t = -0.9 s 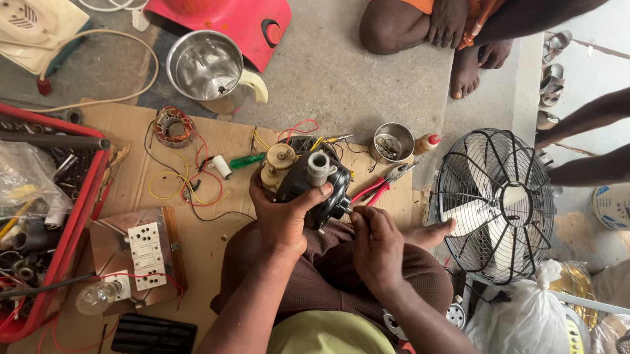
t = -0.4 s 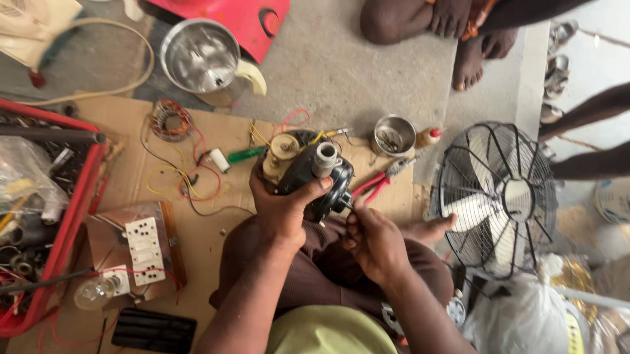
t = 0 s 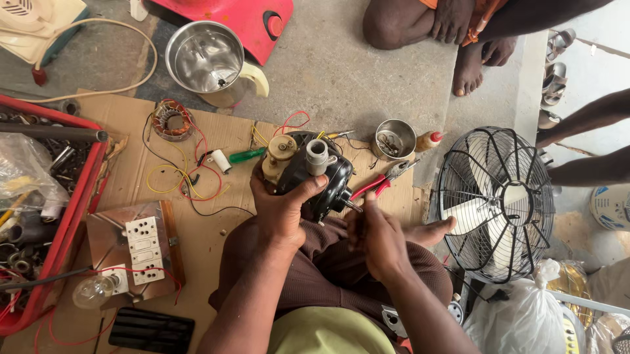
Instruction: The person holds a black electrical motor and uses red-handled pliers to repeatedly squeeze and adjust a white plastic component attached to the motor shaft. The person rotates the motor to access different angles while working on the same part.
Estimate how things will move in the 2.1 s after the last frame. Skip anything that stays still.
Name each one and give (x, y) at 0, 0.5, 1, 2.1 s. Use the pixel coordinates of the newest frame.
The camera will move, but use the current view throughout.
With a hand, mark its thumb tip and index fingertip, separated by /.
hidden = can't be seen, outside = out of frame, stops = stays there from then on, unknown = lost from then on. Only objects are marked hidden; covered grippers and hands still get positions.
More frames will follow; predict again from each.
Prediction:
left hand: (320, 180)/(281, 150) (317, 177)/(278, 150) (314, 175)/(280, 149) (322, 162)/(289, 133)
right hand: (369, 194)/(348, 217) (366, 217)/(369, 197) (352, 213)/(358, 199) (350, 196)/(341, 208)

